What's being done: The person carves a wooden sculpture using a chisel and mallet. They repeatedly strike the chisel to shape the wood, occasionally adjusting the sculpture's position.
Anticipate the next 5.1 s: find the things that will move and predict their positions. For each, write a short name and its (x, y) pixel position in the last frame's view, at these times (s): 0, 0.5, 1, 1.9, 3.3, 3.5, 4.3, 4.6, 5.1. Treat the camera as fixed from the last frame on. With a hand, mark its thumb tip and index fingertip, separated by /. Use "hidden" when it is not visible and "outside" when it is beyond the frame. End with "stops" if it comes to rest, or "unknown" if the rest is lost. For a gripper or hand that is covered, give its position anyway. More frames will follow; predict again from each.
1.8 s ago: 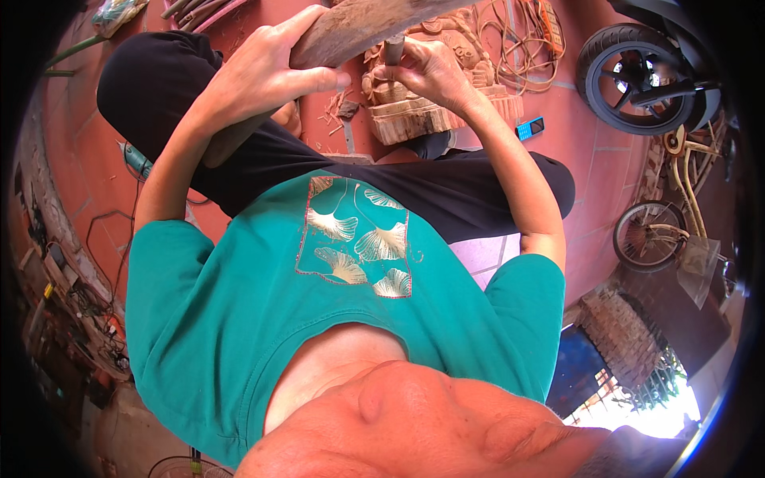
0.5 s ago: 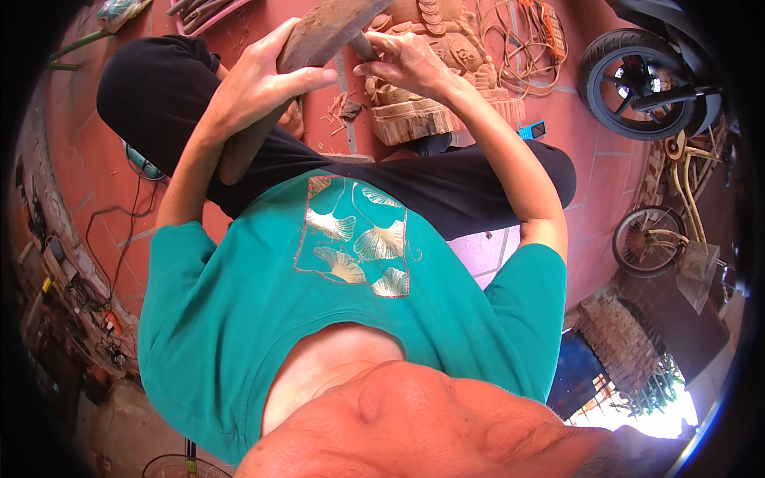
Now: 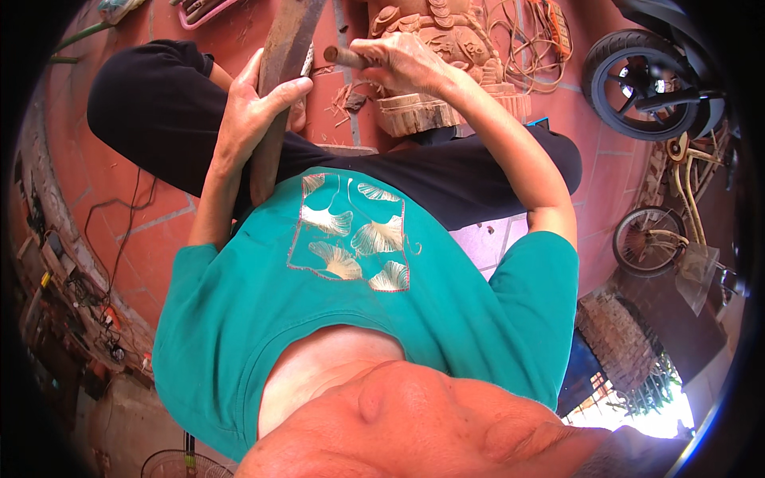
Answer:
long wooden mallet: (282, 62) (276, 62) (289, 65) (279, 60) (300, 51) (304, 51) (303, 57) (297, 53) (293, 51)
dark-handled chisel: (356, 60) (355, 49) (342, 59) (336, 52) (389, 17) (389, 20) (378, 29) stops
left hand: (307, 81)/(297, 56) (300, 78)/(294, 52) (307, 79)/(300, 51) (298, 82)/(292, 70) (320, 69)/(308, 50) (325, 66)/(314, 53) (324, 73)/(310, 49) (325, 69)/(308, 47) (319, 71)/(308, 42)
right hand: (363, 75)/(359, 59) (357, 70)/(347, 41) (346, 70)/(336, 48) (344, 68)/(340, 46) (375, 31)/(376, 16) (379, 35)/(384, 20) (374, 48)/(372, 32) (376, 51)/(375, 33) (376, 54)/(367, 33)

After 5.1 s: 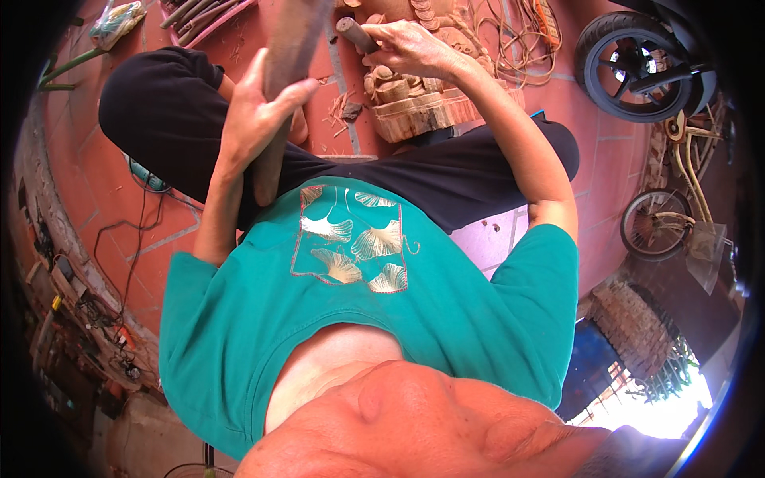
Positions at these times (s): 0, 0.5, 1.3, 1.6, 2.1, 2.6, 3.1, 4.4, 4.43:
long wooden mallet: (286, 67) (291, 73) (306, 72) (284, 69) (295, 72) (293, 63) (288, 59) (327, 13) (331, 15)
dark-handled chisel: (363, 41) (371, 40) (365, 48) (361, 48) (374, 27) outside outside outside outside
left hand: (312, 84)/(300, 57) (314, 88)/(306, 66) (326, 96)/(314, 65) (312, 87)/(303, 59) (317, 88)/(306, 58) (314, 79)/(305, 70) (310, 55)/(302, 64) (355, 46)/(332, 16) (357, 48)/(335, 19)
right hand: (367, 63)/(357, 42) (368, 62)/(367, 44) (368, 65)/(366, 47) (368, 70)/(351, 44) (370, 47)/(372, 30) outside outside (388, 1)/outside (387, 0)/outside

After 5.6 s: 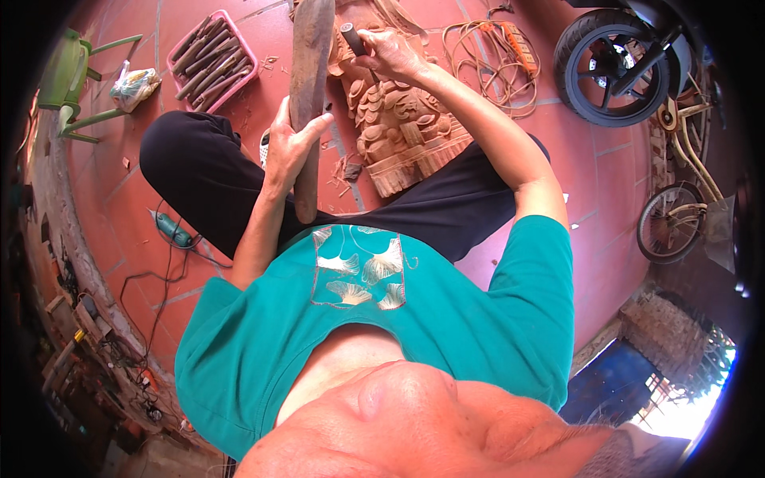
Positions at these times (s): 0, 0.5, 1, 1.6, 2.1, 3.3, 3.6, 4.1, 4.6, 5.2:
dark-handled chisel: (360, 49) (353, 52) (368, 35) (346, 56) (354, 43) (344, 58) (371, 34) (360, 39) (352, 53) (344, 62)
right hand: (353, 60)/(358, 45) (349, 65)/(353, 51) (355, 50)/(368, 37) (344, 67)/(351, 56) (350, 56)/(358, 42) (342, 70)/(348, 55) (356, 45)/(368, 35) (349, 53)/(354, 41) (347, 68)/(350, 55) (341, 73)/(341, 57)

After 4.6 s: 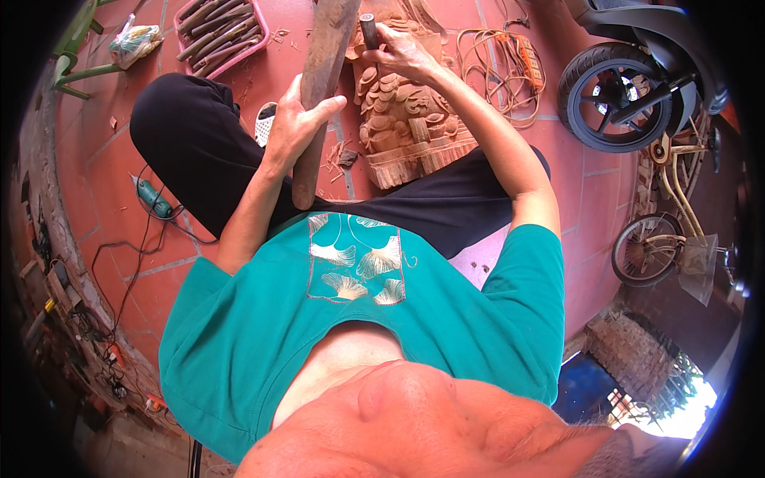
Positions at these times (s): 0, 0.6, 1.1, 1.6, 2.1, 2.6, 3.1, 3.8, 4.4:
dark-handled chisel: (372, 39) (362, 46) (363, 46) (370, 40) (366, 21) (363, 44) (360, 50) (354, 56) (375, 42)
left hand: (342, 100)/(328, 82) (343, 98)/(325, 83) (343, 99)/(326, 79) (342, 98)/(327, 81) (335, 93)/(321, 78) (340, 95)/(324, 82) (341, 98)/(325, 81) (330, 91)/(316, 80) (338, 97)/(323, 83)
right hand: (364, 54)/(369, 40) (357, 57)/(359, 41) (356, 61)/(359, 44) (362, 56)/(366, 39) (356, 39)/(365, 20) (356, 60)/(360, 47) (358, 65)/(359, 55) (353, 72)/(355, 55) (368, 57)/(372, 46)

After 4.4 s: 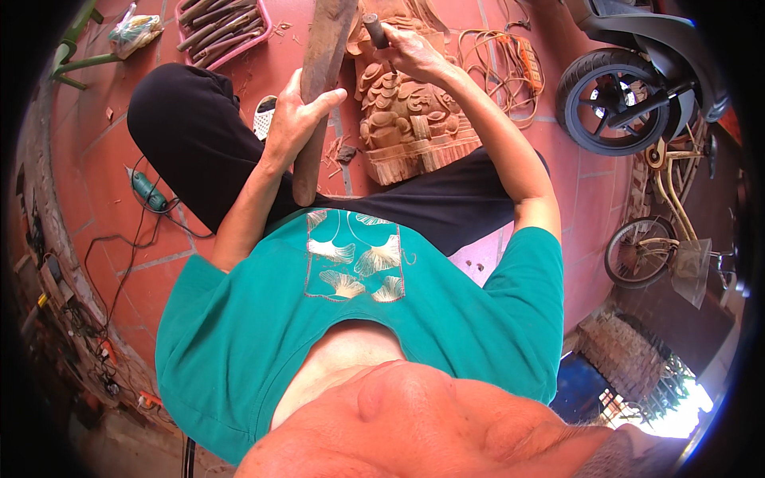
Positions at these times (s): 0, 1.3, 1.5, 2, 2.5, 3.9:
long wooden mallet: (319, 76) (323, 76) (313, 72) (316, 73) (318, 75) (155, 143)
dark-handled chisel: (379, 38) (367, 45) (362, 49) (362, 49) (376, 39) (385, 25)
left hand: (342, 92)/(326, 77) (345, 93)/(328, 73) (342, 90)/(324, 72) (342, 92)/(325, 73) (342, 92)/(328, 77) (178, 137)/(167, 127)
right hand: (371, 52)/(375, 42) (367, 60)/(363, 47) (365, 63)/(361, 50) (365, 63)/(360, 50) (374, 55)/(373, 44) (374, 34)/(385, 32)

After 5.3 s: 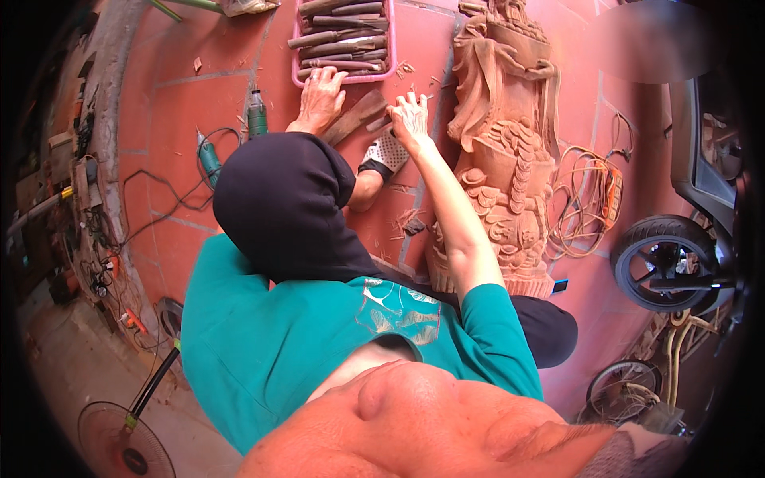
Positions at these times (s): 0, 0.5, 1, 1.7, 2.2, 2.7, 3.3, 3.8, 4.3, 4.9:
dark-handled chisel: (385, 121) (392, 122) (419, 122) stops
slim carving chisel: hidden hidden outside (449, 27) (463, 32) (465, 30) (463, 51) outside (474, 10) (478, 14)
left hand: (341, 91)/(344, 72) (356, 62)/(355, 56) (365, 7)/(369, 2) (471, 46)/(468, 37) (486, 53)/(488, 48) (483, 55)/(479, 50) (482, 71)/(479, 68) (465, 24)/(461, 16) (497, 34)/(499, 28) (489, 35)/(485, 34)
right hand: (389, 113)/(390, 115) (402, 120)/(395, 109) (555, 141)/(560, 136) (528, 128)/(527, 127) (530, 137)/(530, 133) (527, 134)/(527, 129) (530, 137)/(529, 133) (525, 127)/(525, 126) (518, 138)/(529, 136) (522, 143)/(534, 141)

